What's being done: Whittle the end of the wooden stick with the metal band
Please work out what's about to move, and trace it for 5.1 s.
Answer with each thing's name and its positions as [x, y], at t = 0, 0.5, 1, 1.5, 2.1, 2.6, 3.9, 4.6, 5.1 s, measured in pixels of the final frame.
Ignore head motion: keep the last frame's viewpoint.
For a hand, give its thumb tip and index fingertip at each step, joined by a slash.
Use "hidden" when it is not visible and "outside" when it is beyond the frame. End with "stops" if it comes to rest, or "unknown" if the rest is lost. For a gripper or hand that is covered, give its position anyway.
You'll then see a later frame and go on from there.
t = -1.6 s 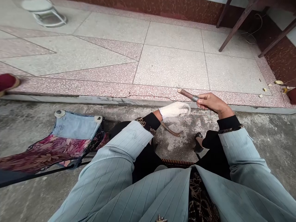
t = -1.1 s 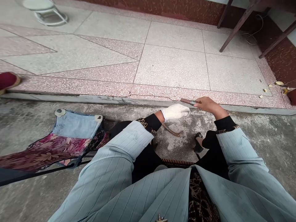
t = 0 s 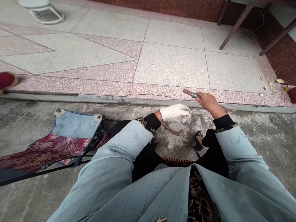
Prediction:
wooden stick with metal band: [200, 98] [203, 105] [206, 93] [201, 94] [194, 102] [204, 91] [197, 115] [202, 101] [198, 117]
left hand: [191, 114]/[190, 118] [187, 109]/[187, 113] [184, 97]/[188, 103] [187, 104]/[189, 106] [182, 101]/[183, 100] [181, 101]/[180, 100] [179, 103]/[182, 104] [187, 111]/[189, 113] [184, 109]/[186, 111]
right hand: [196, 99]/[196, 97] [200, 109]/[193, 107] [203, 93]/[199, 88] [198, 91]/[194, 90] [192, 98]/[190, 98] [204, 84]/[201, 85] [198, 120]/[191, 118] [194, 101]/[195, 101] [194, 122]/[192, 123]

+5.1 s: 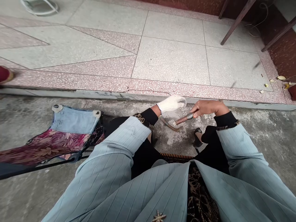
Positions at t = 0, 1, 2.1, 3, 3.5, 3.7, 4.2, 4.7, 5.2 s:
wooden stick with metal band: [197, 113] [200, 109] [199, 108] [203, 99] [199, 107] [198, 105] [198, 123] [200, 105] [199, 121]
left hand: [184, 105]/[185, 107] [185, 108]/[186, 111] [184, 108]/[184, 110] [185, 107]/[185, 108] [184, 113]/[184, 115] [183, 114]/[184, 112] [181, 118]/[182, 119] [186, 122]/[186, 123] [181, 117]/[182, 116]
right hand: [194, 119]/[192, 120] [195, 115]/[196, 116] [193, 111]/[194, 113] [196, 100]/[197, 101] [196, 110]/[195, 112] [194, 106]/[197, 110] [193, 129]/[196, 129] [193, 105]/[195, 107] [194, 126]/[195, 128]

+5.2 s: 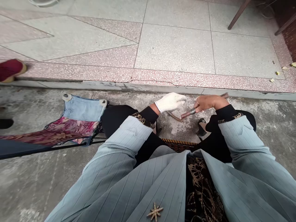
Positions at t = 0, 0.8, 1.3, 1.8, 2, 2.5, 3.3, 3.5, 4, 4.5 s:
wooden stick with metal band: [202, 107] [203, 101] [193, 91] [196, 97] [195, 111] [195, 91] [200, 86] [203, 91] [200, 89] [200, 109]
left hand: [184, 102]/[185, 103] [186, 106]/[187, 107] [180, 99]/[180, 100] [180, 103]/[180, 104] [180, 105]/[181, 106] [185, 104]/[184, 108] [191, 106]/[188, 110] [189, 105]/[186, 109] [186, 105]/[184, 110] [182, 104]/[181, 107]
right hand: [197, 112]/[198, 114] [198, 104]/[199, 105] [188, 94]/[188, 96] [190, 100]/[193, 102] [192, 117]/[193, 118] [189, 91]/[190, 93] [194, 86]/[195, 90] [195, 91]/[197, 92] [195, 90]/[195, 94] [196, 115]/[198, 115]

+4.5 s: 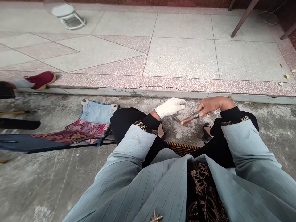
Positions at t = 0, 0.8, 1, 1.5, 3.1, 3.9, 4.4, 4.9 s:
wooden stick with metal band: [203, 112] [205, 100] [201, 112] [203, 92] [205, 93] [202, 112] [204, 94] [200, 112]
right hand: [199, 117]/[202, 118] [198, 104]/[200, 104] [198, 113]/[199, 111] [196, 91]/[198, 94] [199, 95]/[199, 98] [198, 114]/[196, 113] [197, 94]/[198, 95] [197, 117]/[195, 116]

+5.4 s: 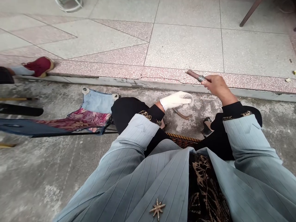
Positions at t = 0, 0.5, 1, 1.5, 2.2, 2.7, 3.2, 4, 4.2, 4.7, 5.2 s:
wooden stick with metal band: [208, 83] [203, 99] [208, 91] [205, 85] [205, 90] [206, 88] [205, 89] [209, 90] [209, 87] [201, 101] [200, 110]
left hand: [194, 102]/[192, 105] [190, 95]/[189, 98] [191, 99]/[189, 102] [193, 100]/[190, 103] [190, 98]/[189, 101] [192, 103]/[191, 106] [192, 102]/[190, 105] [189, 102]/[187, 105] [192, 110]/[191, 113] [188, 102]/[189, 105] [187, 102]/[187, 105]
right hand: [200, 83]/[202, 85] [199, 103]/[197, 103] [201, 94]/[202, 94] [199, 84]/[200, 90] [200, 95]/[200, 98] [201, 89]/[202, 91] [201, 89]/[202, 93] [205, 91]/[204, 94] [204, 87]/[205, 90] [198, 106]/[195, 106] [198, 113]/[198, 114]

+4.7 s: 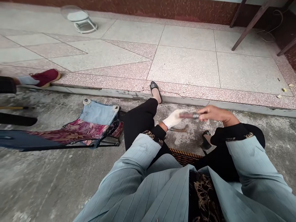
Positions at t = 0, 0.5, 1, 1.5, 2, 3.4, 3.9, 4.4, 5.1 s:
wooden stick with metal band: [202, 116] [201, 125] [207, 109] [203, 105] [200, 126] [206, 114] [202, 106] [200, 123] [201, 124]
left hand: [189, 116]/[189, 118] [188, 116]/[188, 119] [189, 119]/[190, 120] [188, 117]/[188, 120] [189, 120]/[188, 121] [192, 122]/[190, 125] [192, 122]/[191, 125] [189, 119]/[189, 121] [189, 116]/[189, 118]
right hand: [199, 120]/[196, 121] [199, 127]/[198, 128] [199, 110]/[201, 111] [197, 106]/[195, 105] [198, 129]/[193, 128] [198, 115]/[200, 116] [197, 106]/[197, 109] [199, 125]/[198, 126] [200, 126]/[200, 127]

